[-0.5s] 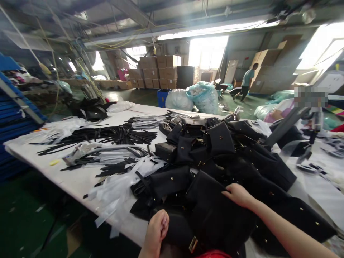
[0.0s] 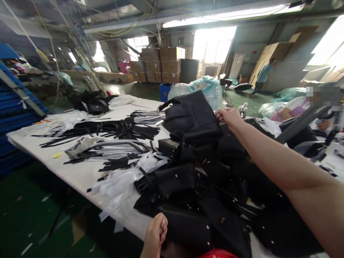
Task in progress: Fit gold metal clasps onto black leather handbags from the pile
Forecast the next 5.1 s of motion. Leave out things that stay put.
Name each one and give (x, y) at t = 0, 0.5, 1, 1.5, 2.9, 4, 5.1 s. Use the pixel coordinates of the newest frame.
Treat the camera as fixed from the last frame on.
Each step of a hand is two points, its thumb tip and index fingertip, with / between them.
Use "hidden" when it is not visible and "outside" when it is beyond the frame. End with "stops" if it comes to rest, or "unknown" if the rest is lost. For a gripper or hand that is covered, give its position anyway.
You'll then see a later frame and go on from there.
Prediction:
black leather handbag with gold clasp: (192, 118) (174, 132) stops
black leather handbag with gold clasp: (230, 143) (228, 136) (228, 135) (258, 204) (247, 214) (250, 216) (247, 231)
left hand: (164, 213)/(162, 229) (181, 191)/(171, 204) (196, 180)/(188, 189) (191, 182)/(183, 191) (230, 238)/(234, 232) (239, 243)/(241, 243) (231, 219)/(228, 222)
right hand: (216, 109)/(215, 117) (210, 142)/(211, 136) (222, 135)/(220, 139) (260, 164)/(262, 174) (242, 235)/(244, 242) (236, 233)/(241, 240) (236, 244)/(241, 256)

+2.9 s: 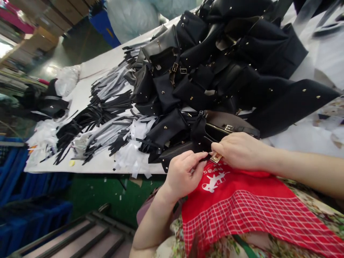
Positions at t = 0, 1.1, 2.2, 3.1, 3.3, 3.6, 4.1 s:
black leather handbag with gold clasp: (223, 133) (225, 133) (223, 146) stops
left hand: (203, 163)/(208, 156) (211, 163)/(212, 163) (208, 145)/(206, 148) (213, 152)/(215, 150) (212, 152)/(212, 156) (210, 151)/(210, 155) (216, 152)/(212, 156)
right hand: (219, 151)/(221, 155) (214, 152)/(219, 154) (211, 162)/(218, 166) (215, 168)/(222, 174) (213, 170)/(222, 177) stops

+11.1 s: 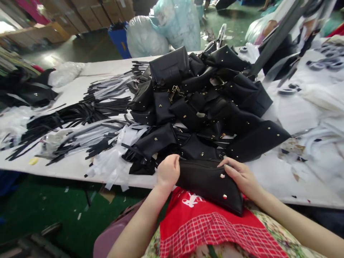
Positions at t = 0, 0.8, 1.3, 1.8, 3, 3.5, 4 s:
black leather handbag with gold clasp: (209, 183) (208, 184) (208, 185) (212, 184) (214, 164) (211, 165) (223, 139)

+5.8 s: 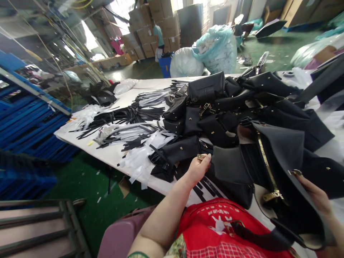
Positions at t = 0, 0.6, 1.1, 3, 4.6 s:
black leather handbag with gold clasp: (271, 179) (244, 170) (250, 171) (241, 176) (240, 177)
left hand: (212, 157)/(207, 165) (235, 178)/(230, 179) (245, 182)/(238, 187) (237, 186)/(235, 192) (215, 172)/(209, 175)
right hand: (291, 179)/(285, 179) (242, 189)/(237, 175) (251, 177)/(247, 185) (235, 180)/(237, 193) (249, 173)/(243, 175)

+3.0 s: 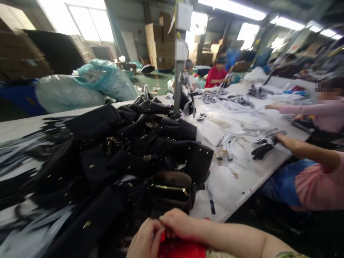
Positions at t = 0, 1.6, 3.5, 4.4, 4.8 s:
black leather handbag with gold clasp: (171, 193) (171, 195) (76, 153) stops
black leather handbag with gold studs: hidden hidden (163, 203) (159, 255) (157, 250)
left hand: (160, 225)/(162, 235) (130, 237)/(129, 243) unknown
right hand: (159, 216)/(165, 232) (166, 196)/(166, 200) (161, 204)/(161, 206) (157, 257)/outside (157, 244)/(158, 248)

